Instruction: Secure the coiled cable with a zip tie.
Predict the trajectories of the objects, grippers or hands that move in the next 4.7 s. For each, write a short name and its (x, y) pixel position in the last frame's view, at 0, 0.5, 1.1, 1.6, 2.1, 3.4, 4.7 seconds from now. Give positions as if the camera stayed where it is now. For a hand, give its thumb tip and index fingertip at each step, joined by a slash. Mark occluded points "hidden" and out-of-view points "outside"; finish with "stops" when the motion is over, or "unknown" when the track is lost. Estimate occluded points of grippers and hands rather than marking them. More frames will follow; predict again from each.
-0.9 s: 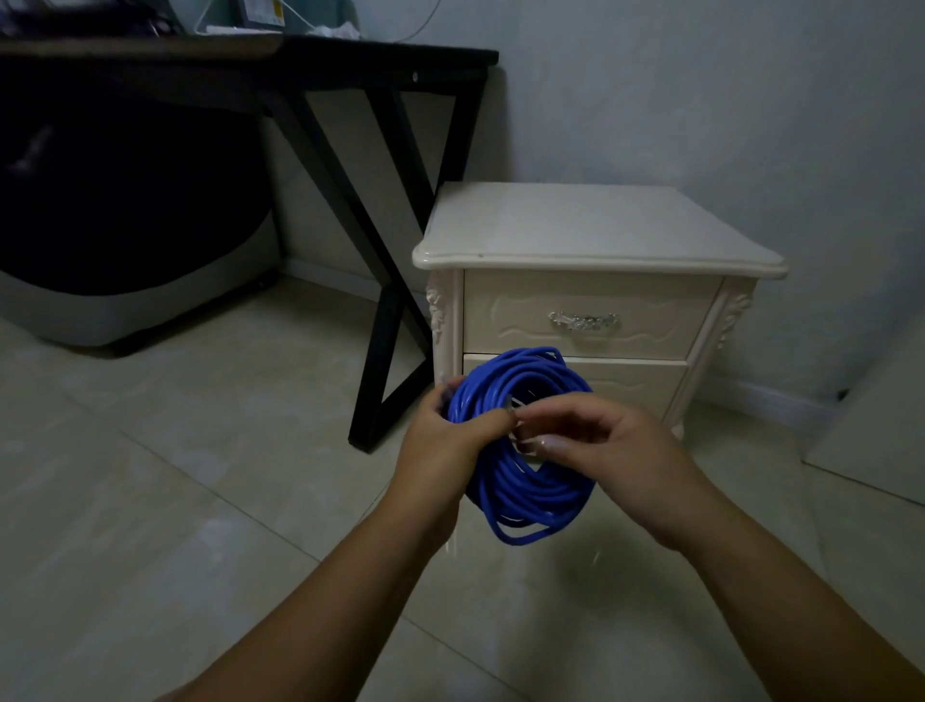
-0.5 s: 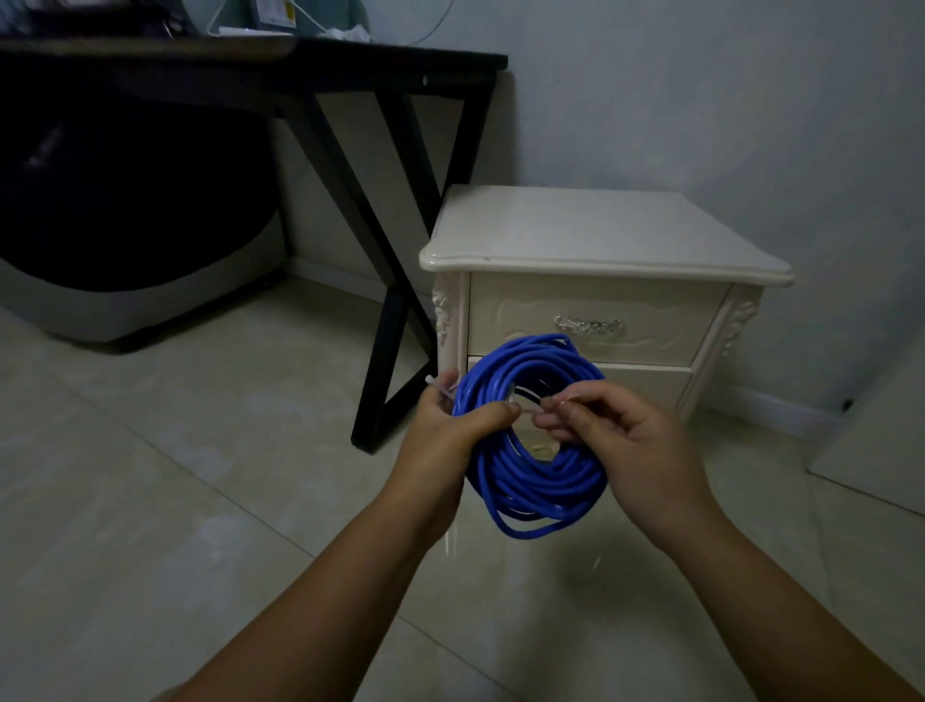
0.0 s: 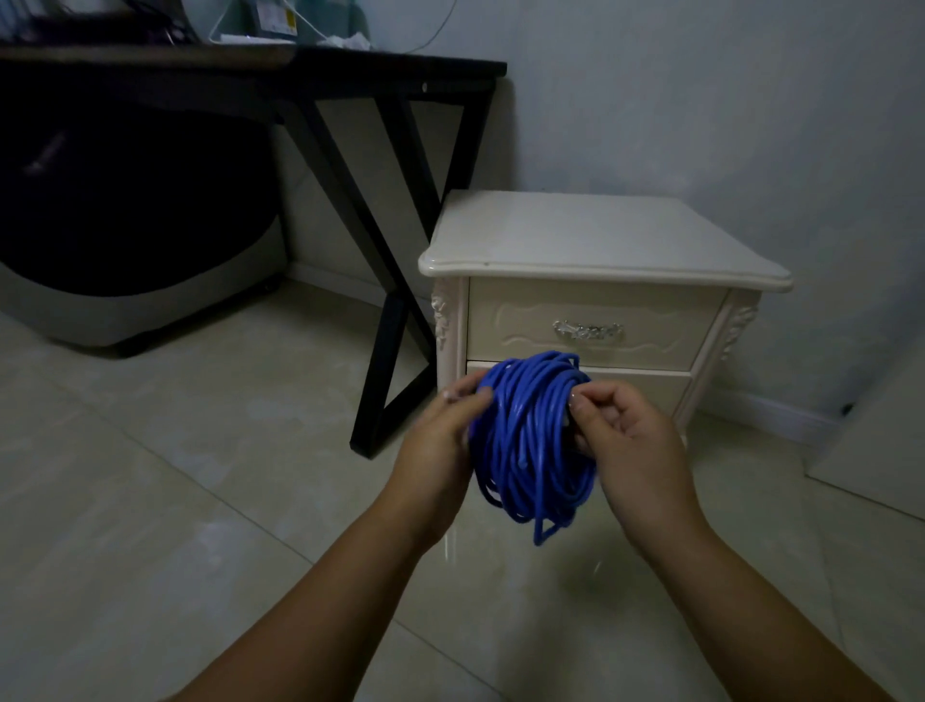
coiled blue cable: (532, 439) (516, 443) (535, 470) (550, 471) (546, 471) (537, 470) (532, 439)
white zip tie: hidden hidden (517, 395) (536, 408) (530, 409) (531, 418) (514, 408)
left hand: (496, 398)/(501, 375) (462, 383)/(486, 375) (509, 401)/(523, 384) (524, 412)/(530, 385) (521, 412)/(527, 384) (559, 438)/(528, 383) (540, 434)/(511, 375)
right hand: (574, 394)/(562, 394) (577, 394)/(571, 392) (563, 419)/(548, 414) (551, 422)/(543, 422) (546, 421)/(535, 422) (550, 414)/(537, 394) (529, 412)/(541, 407)

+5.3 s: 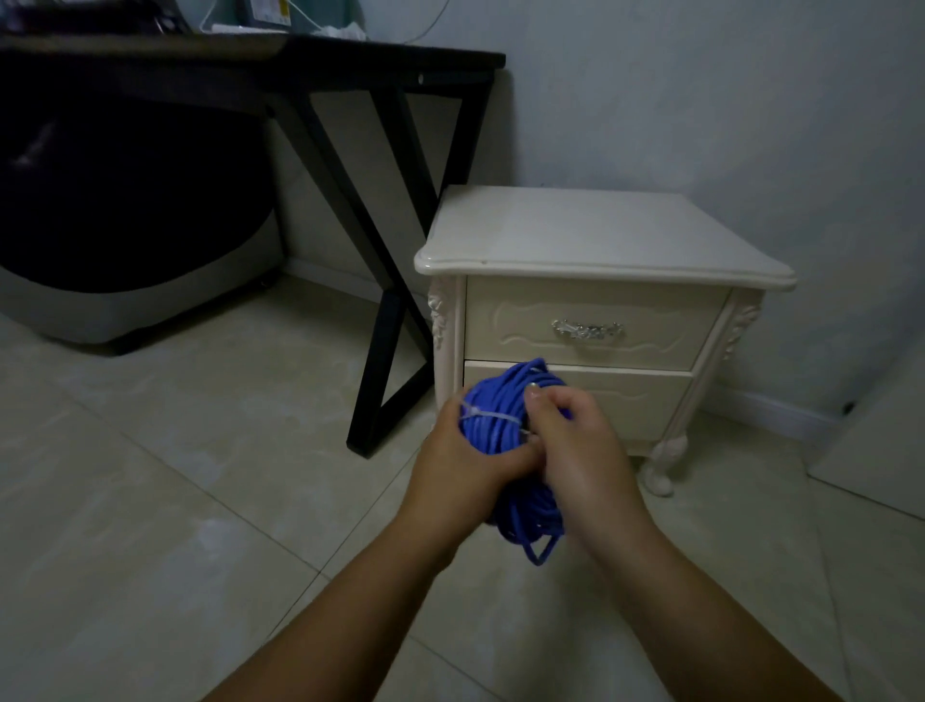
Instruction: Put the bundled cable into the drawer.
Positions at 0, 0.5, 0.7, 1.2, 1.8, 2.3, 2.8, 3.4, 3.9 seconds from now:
coiled blue cable: (516, 449) (483, 397) (490, 388) (554, 379) (625, 296) (607, 320) (629, 308) hidden hidden
white zip tie: (491, 415) (415, 379) (420, 371) (479, 356) hidden hidden hidden hidden hidden
cream drawer with silver handle: (588, 324) (588, 324) (589, 322) (632, 354) (620, 389) (620, 389) (620, 387) (593, 349) (581, 323)
left hand: (542, 443)/(491, 387) (461, 400)/(452, 392) (466, 391)/(460, 382) (529, 382)/(523, 373) (595, 249)/(606, 269) (569, 309)/(573, 325) (631, 320)/(606, 335) (564, 342)/(570, 309) (552, 350)/(556, 294)
right hand: (532, 385)/(528, 392) (571, 364)/(581, 317) (566, 369)/(578, 320) (602, 365)/(597, 378) (657, 253)/(637, 277) (627, 298)/(633, 315) (654, 309)/(672, 341) (605, 362)/(613, 341) (588, 353)/(590, 312)

